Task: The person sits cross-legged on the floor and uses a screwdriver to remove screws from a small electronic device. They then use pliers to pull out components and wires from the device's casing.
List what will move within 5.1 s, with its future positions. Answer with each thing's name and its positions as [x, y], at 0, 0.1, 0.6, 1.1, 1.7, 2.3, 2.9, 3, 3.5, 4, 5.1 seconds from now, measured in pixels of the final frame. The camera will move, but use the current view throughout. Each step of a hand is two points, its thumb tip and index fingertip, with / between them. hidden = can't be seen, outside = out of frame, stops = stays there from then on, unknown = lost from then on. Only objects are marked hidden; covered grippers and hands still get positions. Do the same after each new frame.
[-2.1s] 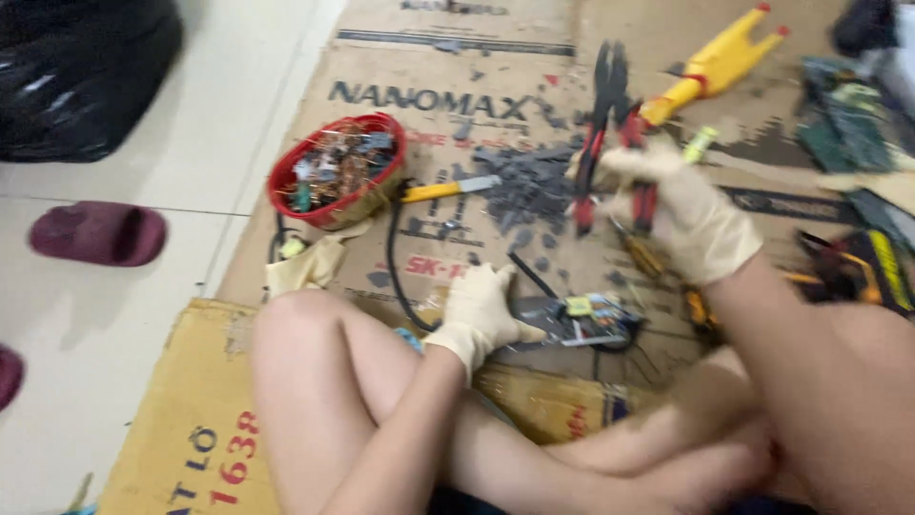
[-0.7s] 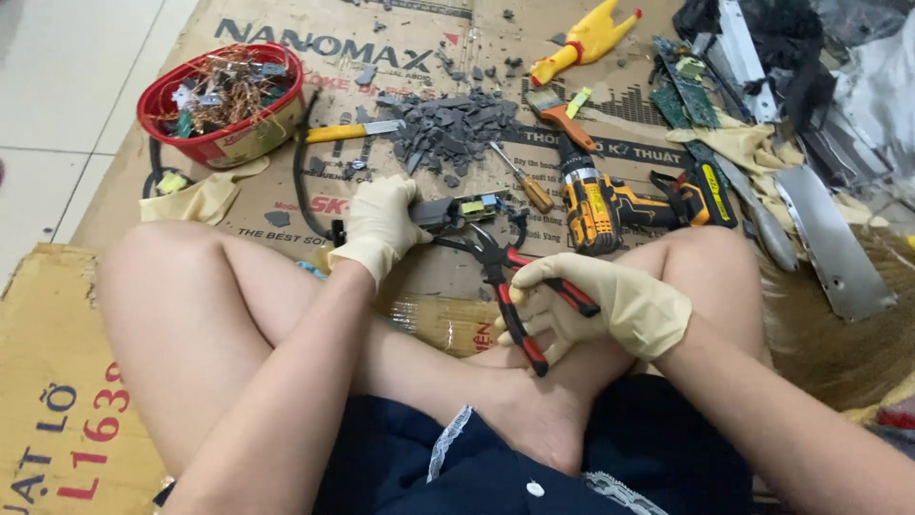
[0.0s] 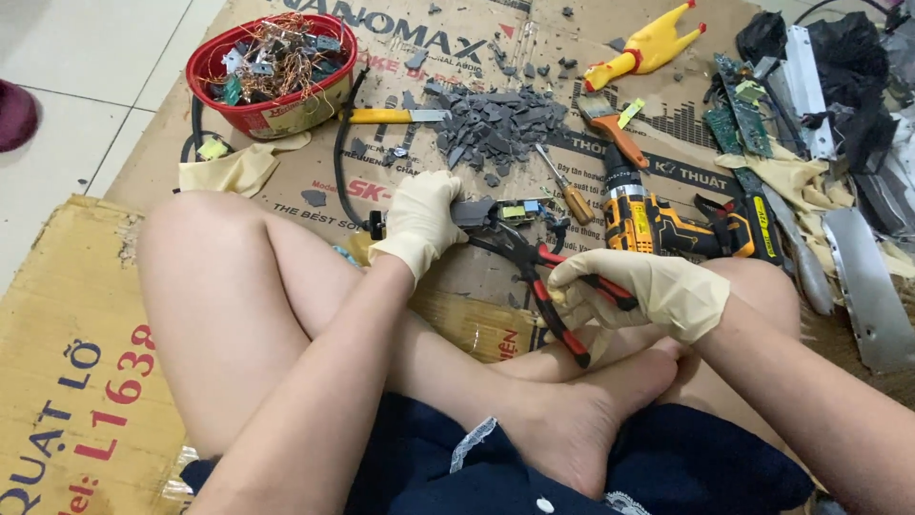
red and black pliers: [540, 269] [540, 266] [534, 256] [519, 246] [537, 242] [595, 223] [571, 250] [572, 251] [552, 274] [557, 274] [562, 238]
opened electronic device with circuit board and cable: [472, 215] [469, 214] [470, 214] [467, 213] [471, 209] [466, 196] [447, 185] [447, 185] [447, 185] [447, 185] [482, 184]
small black electronic component: hidden hidden hidden hidden hidden [557, 160] [540, 178] [548, 184] hidden hidden hidden
left hand: [460, 243]/[451, 205] [458, 243]/[450, 206] [459, 242]/[451, 206] [456, 241]/[453, 204] [459, 239]/[449, 207] [445, 206]/[437, 177] [567, 198]/[561, 170] [570, 205]/[561, 171] [448, 146]/[462, 155] [312, 83]/[332, 94] [471, 221]/[447, 158]
right hand: [545, 274]/[561, 285] [567, 292]/[565, 284] [562, 232]/[573, 272] [546, 267]/[539, 262] [556, 274]/[570, 236] [599, 288]/[608, 238] [580, 300]/[592, 238] [582, 306]/[593, 236] [563, 321]/[583, 248] [574, 310]/[583, 273] [576, 284]/[581, 232]

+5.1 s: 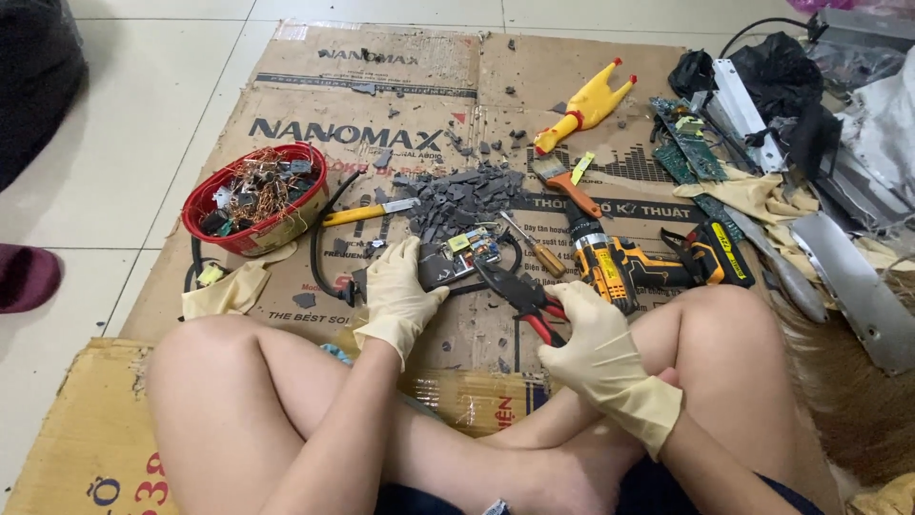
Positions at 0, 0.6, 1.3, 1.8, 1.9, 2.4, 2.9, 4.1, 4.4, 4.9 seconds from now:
red and black pliers: [526, 300] [542, 298] [540, 317] [489, 344] [473, 353] [480, 288] [559, 328] [542, 319] stops
opened electronic device with circuit board and cable: [440, 265] [440, 266] [434, 262] [423, 255] [412, 255] [424, 289] [442, 300] [471, 292] [459, 294] [454, 295]
left hand: [448, 292]/[415, 238] [448, 291]/[419, 237] [442, 288]/[417, 241] [435, 274]/[415, 235] [435, 270]/[412, 229] [440, 289]/[435, 265] [449, 323]/[443, 287] [438, 280]/[443, 263] [437, 281]/[441, 273] [433, 284]/[434, 277]
right hand: [548, 343]/[542, 292] [561, 345]/[552, 293] [558, 368]/[550, 314] [527, 385]/[514, 336] [515, 389]/[502, 341] [517, 330]/[528, 280] [572, 304]/[558, 327] [535, 249]/[536, 244] [524, 236]/[527, 224] [520, 232]/[539, 224]

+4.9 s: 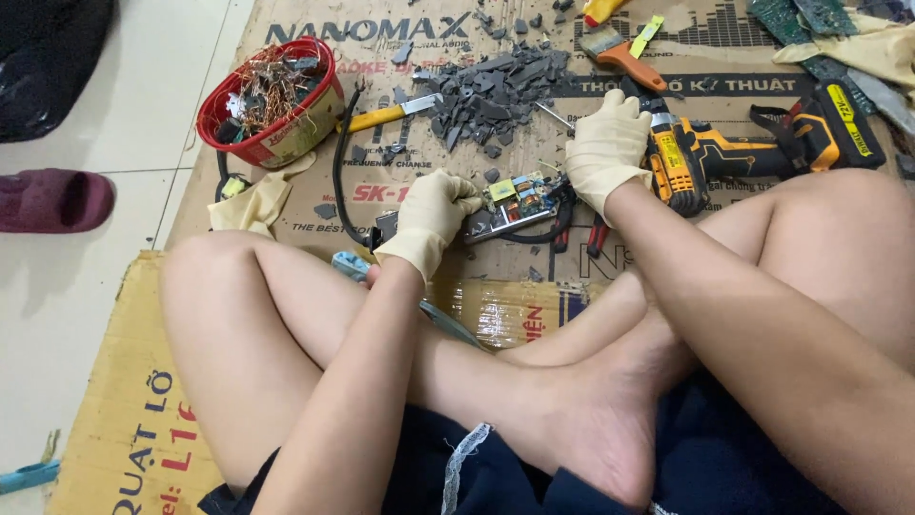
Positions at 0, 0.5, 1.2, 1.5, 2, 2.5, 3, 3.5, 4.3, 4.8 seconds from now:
red and black pliers: [595, 232] [595, 232] [631, 209] [636, 213] [655, 189] stops
amber-handled screwdriver: [556, 116] [556, 116] [556, 116] [556, 116] [556, 116] [556, 116] [558, 127] [568, 126] [504, 186] [523, 182]
opened electronic device with circuit board and cable: [485, 212] [484, 222] [494, 224] [495, 224] [498, 225] [493, 223] [492, 221] [495, 215] [489, 219] [488, 220]
left hand: [475, 206]/[476, 198] [481, 200]/[482, 195] [485, 193]/[466, 196] [484, 191]/[468, 193] [479, 194]/[470, 197] [478, 198]/[468, 197] [479, 188]/[464, 195] [478, 196]/[467, 200] [481, 196]/[479, 200] [475, 190]/[464, 202]
right hand: [579, 139]/[603, 126] [590, 137]/[592, 131] [658, 157]/[690, 129] [657, 171]/[693, 150] [659, 148]/[735, 82] [566, 188]/[573, 113] [569, 167]/[583, 153] [578, 142]/[595, 135] [501, 199]/[507, 220] [519, 195]/[519, 215]

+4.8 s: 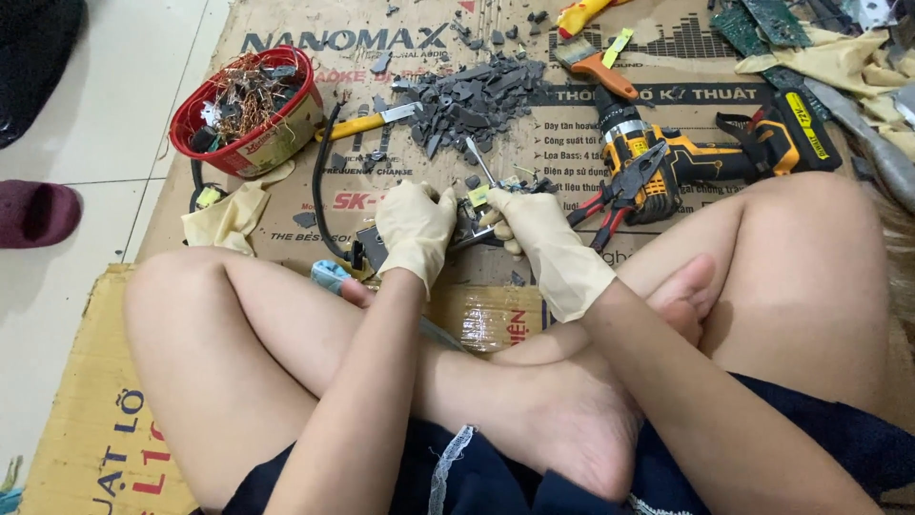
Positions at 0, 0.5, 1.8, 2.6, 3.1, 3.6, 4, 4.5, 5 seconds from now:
amber-handled screwdriver: [493, 185] [491, 190] [484, 200] [495, 200] stops
left hand: [450, 194]/[440, 205] [447, 186]/[429, 204] [428, 240]/[443, 220] [431, 198]/[428, 209] [432, 189]/[430, 208] [443, 195]/[435, 211] [445, 195]/[431, 209] [444, 180]/[433, 202] [430, 185]/[430, 195]

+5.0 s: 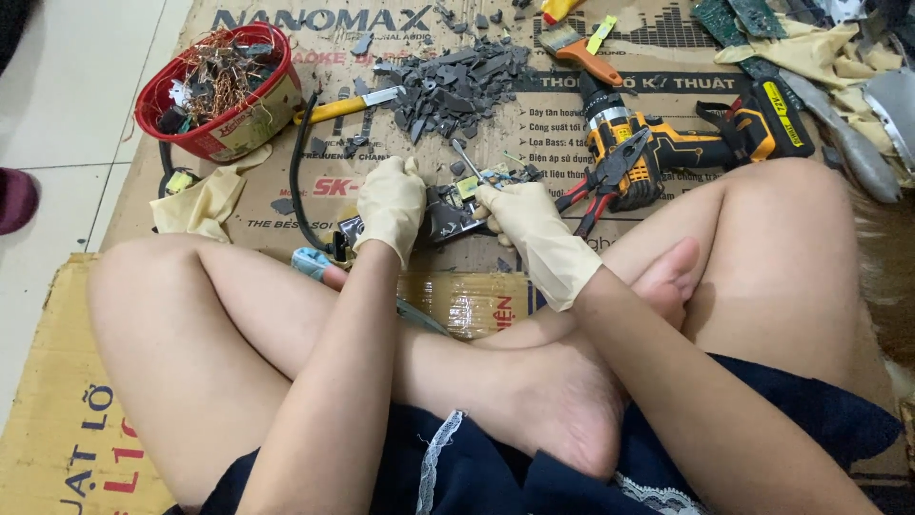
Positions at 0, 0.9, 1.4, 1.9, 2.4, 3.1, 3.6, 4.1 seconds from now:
amber-handled screwdriver: [480, 180] [480, 183] [479, 182] [479, 183] [476, 181] [476, 182] [474, 186] [483, 210]
left hand: [414, 169]/[414, 179] [423, 175]/[427, 174] [422, 175]/[427, 175] [423, 172]/[434, 184] [432, 175]/[430, 180] [425, 169]/[422, 156] [433, 194]/[428, 191] [434, 192]/[422, 192]
right hand: [484, 193]/[483, 214] [483, 196]/[481, 215] [483, 197]/[481, 214] [481, 197]/[479, 214] [479, 197]/[479, 215] [478, 195]/[476, 213] [475, 200]/[473, 218] [484, 217]/[478, 240]

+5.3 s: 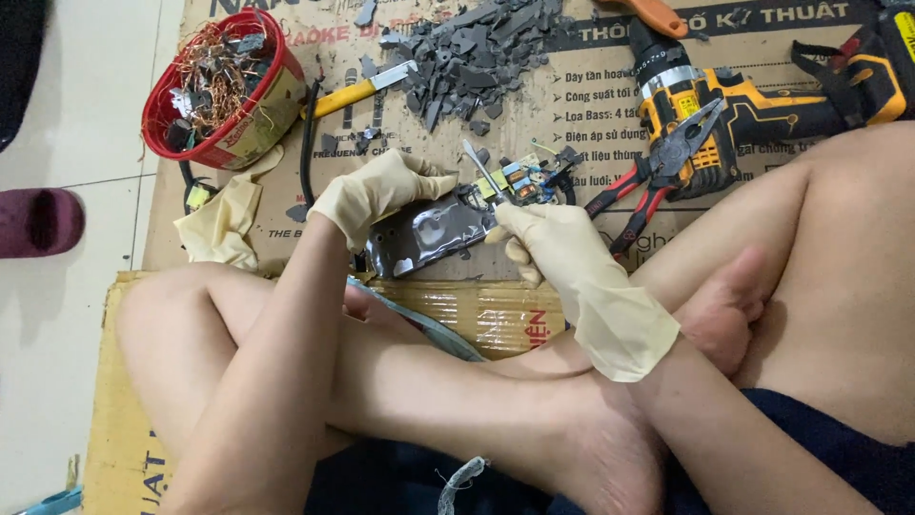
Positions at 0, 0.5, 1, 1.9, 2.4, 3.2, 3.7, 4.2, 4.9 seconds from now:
amber-handled screwdriver: [500, 197] [495, 195] [498, 196] [497, 195] [490, 202] [471, 230] [604, 164] [584, 157] [564, 182]
opened electronic device with circuit board and cable: [457, 219] [451, 221] [453, 224] [461, 233] [497, 297] stops
left hand: [453, 188]/[443, 190] [451, 199]/[445, 196] [457, 202]/[447, 198] [479, 172]/[451, 185] [342, 76]/[362, 57] [406, 21]/[331, 22] [483, 123]/[482, 169] [562, 222]/[544, 264] [577, 217]/[552, 193]
right hand: [497, 217]/[496, 234] [496, 214]/[495, 234] [496, 211]/[493, 235] [496, 211]/[496, 233] [466, 227]/[472, 238] [457, 294]/[471, 295] [575, 117]/[533, 156] [581, 98]/[516, 87] [543, 135]/[508, 133]

